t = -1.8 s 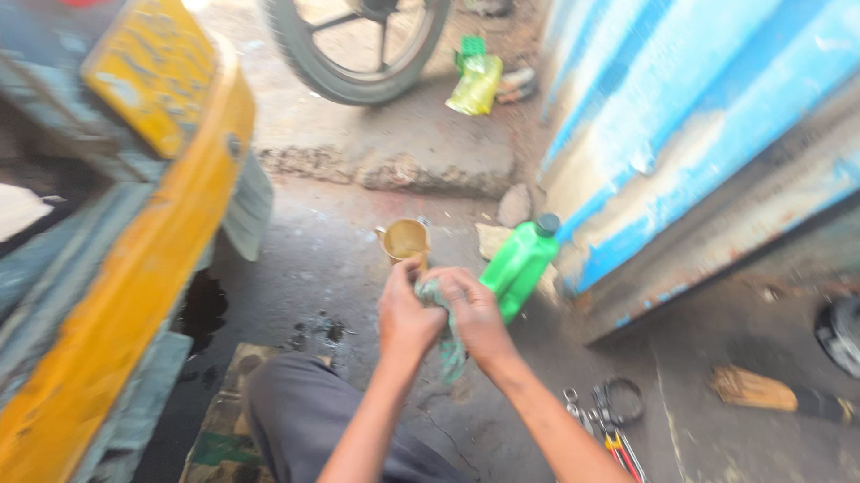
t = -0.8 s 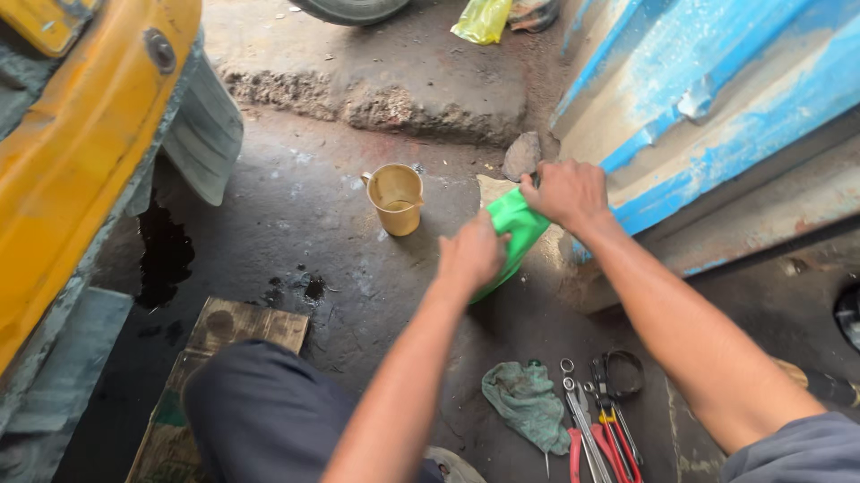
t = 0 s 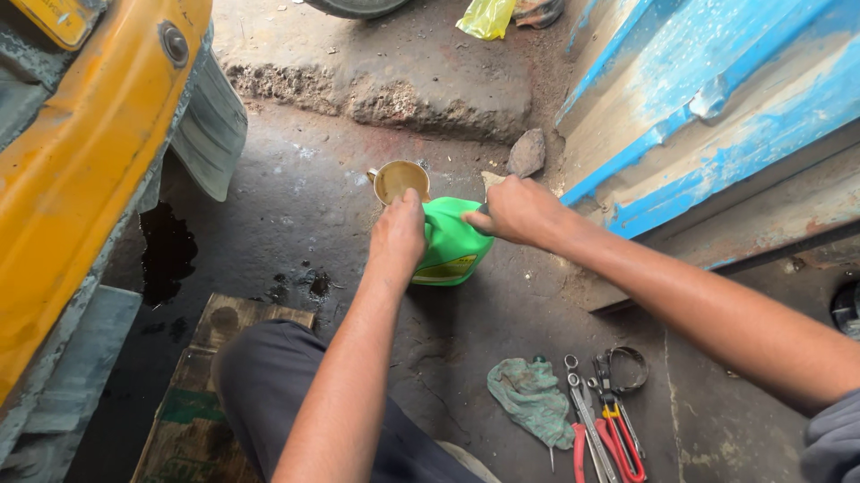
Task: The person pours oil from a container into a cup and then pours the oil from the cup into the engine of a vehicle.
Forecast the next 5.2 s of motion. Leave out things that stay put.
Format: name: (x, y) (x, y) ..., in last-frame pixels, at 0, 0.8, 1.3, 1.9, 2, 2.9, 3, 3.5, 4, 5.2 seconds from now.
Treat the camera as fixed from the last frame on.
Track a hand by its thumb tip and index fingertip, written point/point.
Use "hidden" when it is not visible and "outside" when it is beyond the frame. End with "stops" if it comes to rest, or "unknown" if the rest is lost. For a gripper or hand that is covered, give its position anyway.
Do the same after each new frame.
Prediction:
green plastic oil container: (450, 244) (442, 255) (446, 254) (469, 225) (475, 228) (513, 224) (509, 218) (479, 249) (519, 241) (667, 153)
tan plastic measuring cup: (400, 184) (400, 184) (400, 184) (400, 184) (400, 184) (400, 184) (448, 156) (408, 169) (7, 83) (16, 362)
black screw cap with white liner: (483, 213) (479, 226) (512, 361) stops
left hand: (410, 222)/(410, 206) (408, 227)/(404, 211) (406, 227)/(400, 206) (443, 237)/(432, 229) (460, 261)/(443, 250) (396, 179)/(400, 158) (399, 188)/(400, 181) (442, 236)/(437, 243) (455, 188)/(444, 210) (490, 192)/(479, 206)
right hand: (468, 222)/(504, 212) (466, 221)/(483, 207) (483, 226)/(470, 227) (462, 262)/(453, 262) (473, 257)/(466, 265) (535, 256)/(545, 270) (525, 250)/(539, 266) (495, 257)/(499, 276) (544, 172)/(554, 173) (488, 91)/(515, 64)

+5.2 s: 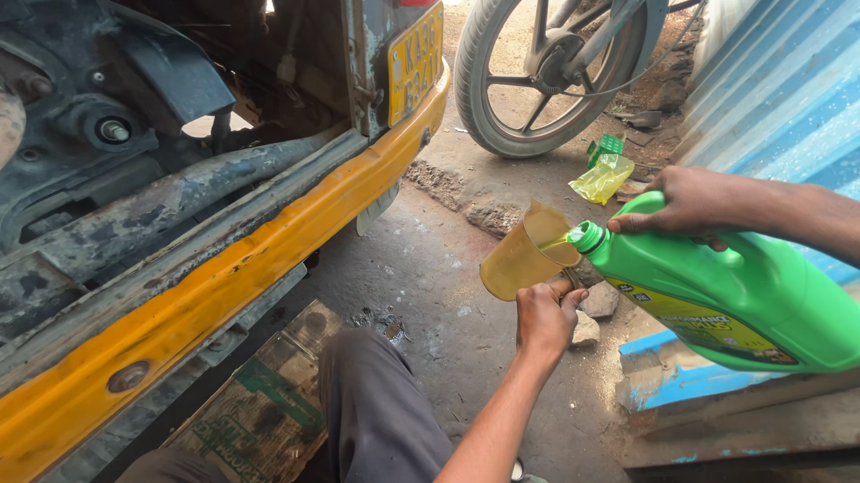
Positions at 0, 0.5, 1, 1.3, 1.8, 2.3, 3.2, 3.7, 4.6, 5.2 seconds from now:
green plastic oil container: hidden hidden (580, 328) (579, 334) hidden hidden hidden hidden hidden (503, 305)
tan plastic measuring cup: (529, 255) (523, 254) (521, 253) (520, 254) (517, 253) (519, 257) (518, 259) (509, 258) stops
left hand: (586, 291)/(573, 297) (585, 290)/(578, 289) (586, 287)/(575, 294) (582, 285)/(572, 290) (579, 284)/(571, 289) (580, 286)/(570, 295) (575, 289)/(569, 294) stops
right hand: (615, 231)/(627, 222) (610, 231)/(655, 230) (616, 223)/(671, 227) (617, 221)/(673, 227) (620, 215)/(675, 225) (626, 214)/(676, 227) (616, 217)/(674, 230) (610, 219)/(668, 231) (607, 215)/(634, 231) (599, 226)/(620, 197)

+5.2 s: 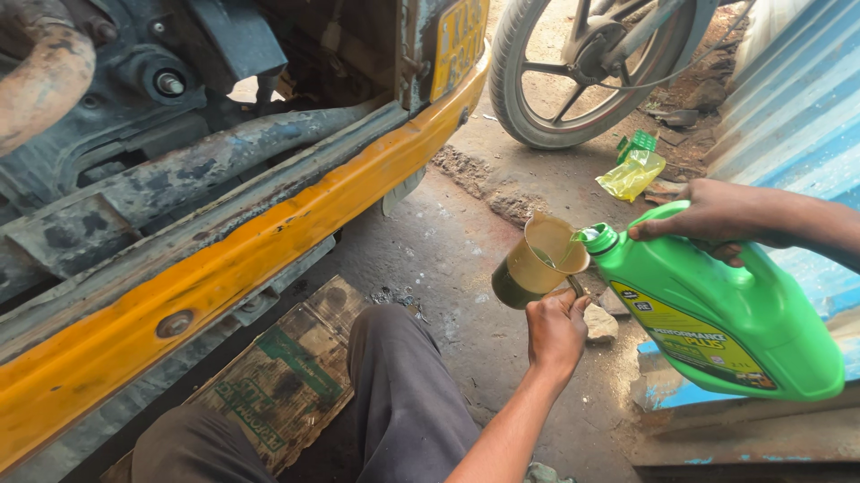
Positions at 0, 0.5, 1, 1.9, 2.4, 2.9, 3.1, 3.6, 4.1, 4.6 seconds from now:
green plastic oil container: (712, 309) hidden (631, 292) (602, 285) (621, 309) (621, 309) (621, 309) hidden hidden hidden
tan plastic measuring cup: (539, 262) (537, 261) (537, 263) (527, 255) (523, 249) (542, 214) (550, 161) hidden hidden outside
left hand: (589, 298)/(582, 306) (586, 297)/(579, 308) (584, 297)/(577, 307) (564, 293)/(555, 299) (566, 276)/(559, 287) (611, 243)/(602, 256) (669, 185)/(638, 218) unknown
right hand: (629, 236)/(651, 209) (639, 230)/(668, 250) (663, 235)/(697, 256) (623, 276)/(616, 292) (620, 271)/(632, 282) (602, 221)/(587, 199) (626, 161)/(616, 146) unknown

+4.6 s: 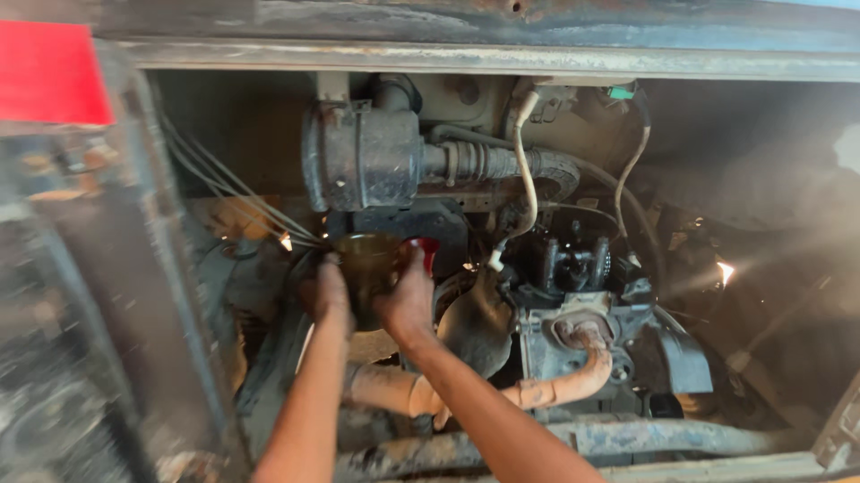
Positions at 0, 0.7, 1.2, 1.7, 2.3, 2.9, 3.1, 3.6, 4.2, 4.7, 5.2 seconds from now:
tan plastic measuring cup: (367, 275) (379, 260) (384, 258) (385, 256) (390, 260) (394, 276) (403, 276) (420, 262) (430, 250) (439, 244) (445, 251)
left hand: (333, 253)/(331, 266) (365, 228)/(354, 231) (375, 233)/(374, 234) (380, 243)/(373, 230) (386, 248)/(382, 237) (383, 269)/(376, 267) (394, 267)/(389, 260) (404, 274)/(401, 242) (448, 288)/(420, 261) (473, 276)/(441, 260) (485, 281)/(439, 263)
right hand: (372, 290)/(398, 247) (361, 269)/(385, 260) (369, 259)/(390, 259) (372, 257)/(386, 263) (384, 260)/(386, 270) (389, 284)/(386, 280) (396, 282)/(397, 280) (425, 256)/(413, 258) (448, 248)/(436, 250) (445, 228)/(455, 219) (449, 220)/(467, 230)

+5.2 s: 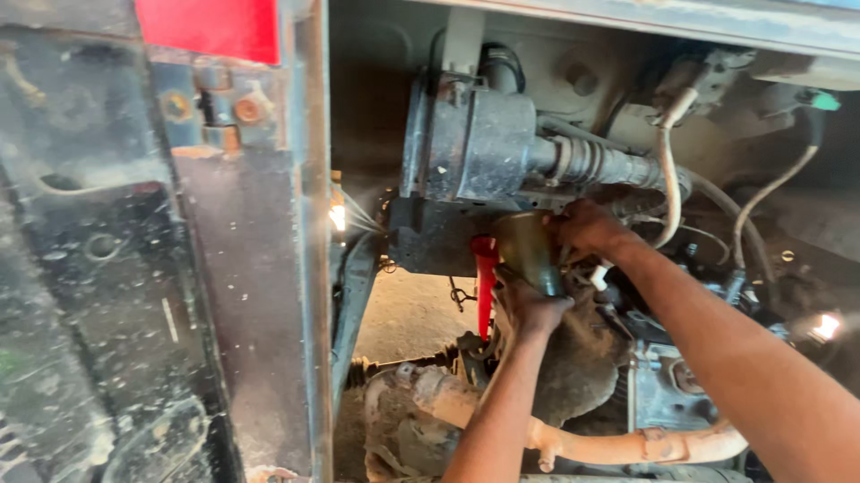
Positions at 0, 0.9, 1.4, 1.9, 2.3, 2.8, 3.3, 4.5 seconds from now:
tan plastic measuring cup: (528, 252) (520, 245) (520, 244) (521, 242) (522, 239) (523, 235) (523, 238) (522, 228)
left hand: (576, 293)/(517, 265) (547, 294)/(502, 269) (550, 293)/(503, 265) (550, 289)/(507, 263) (547, 289)/(506, 263) (545, 287)/(504, 257) (548, 286)/(505, 250) (561, 270)/(498, 234)
right hand: (541, 217)/(555, 231) (527, 205)/(548, 231) (527, 207)/(538, 213) (530, 203)/(541, 211) (534, 202)/(541, 214) (534, 199)/(532, 199) (539, 198)/(533, 198) (543, 195)/(536, 193)

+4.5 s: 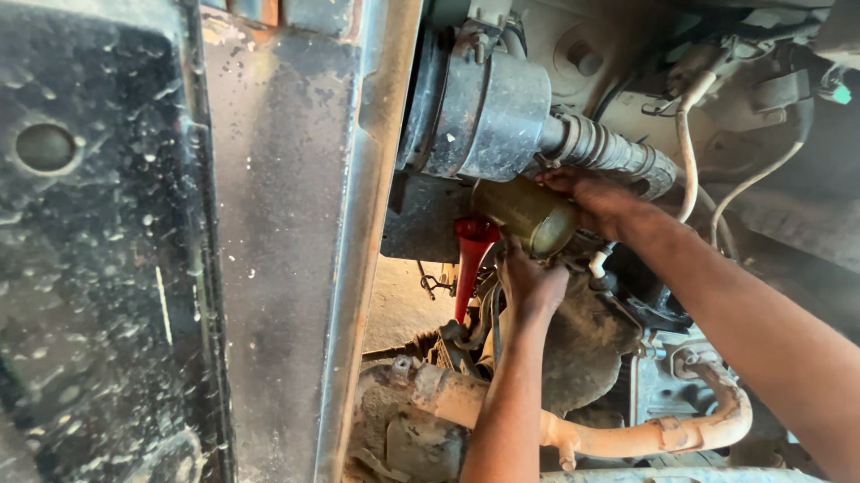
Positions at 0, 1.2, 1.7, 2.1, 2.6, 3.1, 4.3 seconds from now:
tan plastic measuring cup: (524, 215) (521, 204) (517, 203) (516, 197) (514, 199) stops
left hand: (566, 261)/(499, 219) (584, 270)/(513, 218) (578, 272)/(515, 215) (574, 271)/(522, 213) (555, 280)/(522, 217) (552, 269)/(520, 221) (546, 291)/(511, 227)
right hand: (547, 183)/(538, 180) (542, 179)/(537, 179) (536, 216)/(542, 177) (539, 210)/(551, 179) (538, 210)/(548, 180) (526, 207)/(536, 179) (526, 203)/(541, 177)

